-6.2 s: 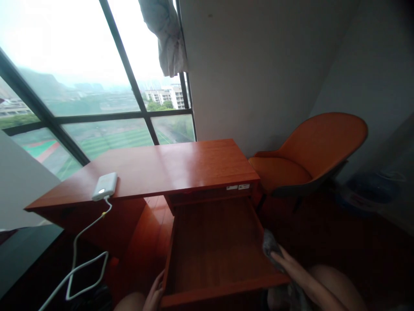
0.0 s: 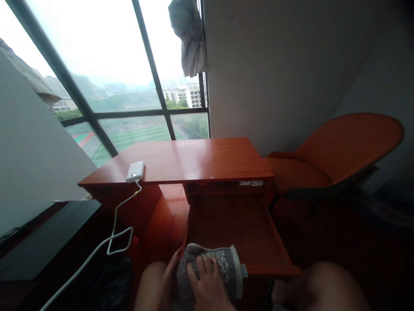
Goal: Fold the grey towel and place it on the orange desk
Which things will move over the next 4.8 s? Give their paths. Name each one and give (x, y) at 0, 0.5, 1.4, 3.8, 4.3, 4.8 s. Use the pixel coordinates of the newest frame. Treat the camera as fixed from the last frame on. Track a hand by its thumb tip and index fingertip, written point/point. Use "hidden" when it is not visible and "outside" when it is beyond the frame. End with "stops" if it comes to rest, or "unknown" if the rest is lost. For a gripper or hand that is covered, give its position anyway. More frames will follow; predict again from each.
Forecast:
grey towel: (210, 270) (215, 270) (244, 235) (227, 243) (269, 238) (274, 237)
orange wooden desk drawer: (234, 235) (234, 234) (230, 219) hidden (229, 218) (230, 217)
left hand: (177, 255)/(186, 250) (178, 256)/(185, 252) (185, 246)/(182, 236) unknown
right hand: (187, 300)/(187, 266) (194, 292)/(192, 264) (232, 244)/(227, 230) (226, 224)/(225, 232) (268, 223)/(266, 228) (275, 221)/(278, 226)

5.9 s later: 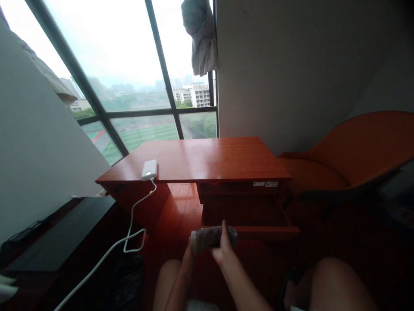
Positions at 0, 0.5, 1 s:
grey towel: hidden (246, 241) (293, 232)

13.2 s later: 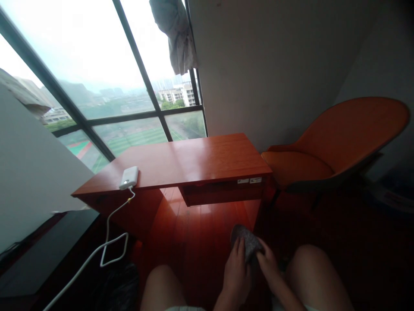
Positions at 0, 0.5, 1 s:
grey towel: (246, 244) (250, 256) (247, 248)
left hand: (246, 267)/(242, 239) (240, 257)/(239, 238) (258, 269)/(253, 247)

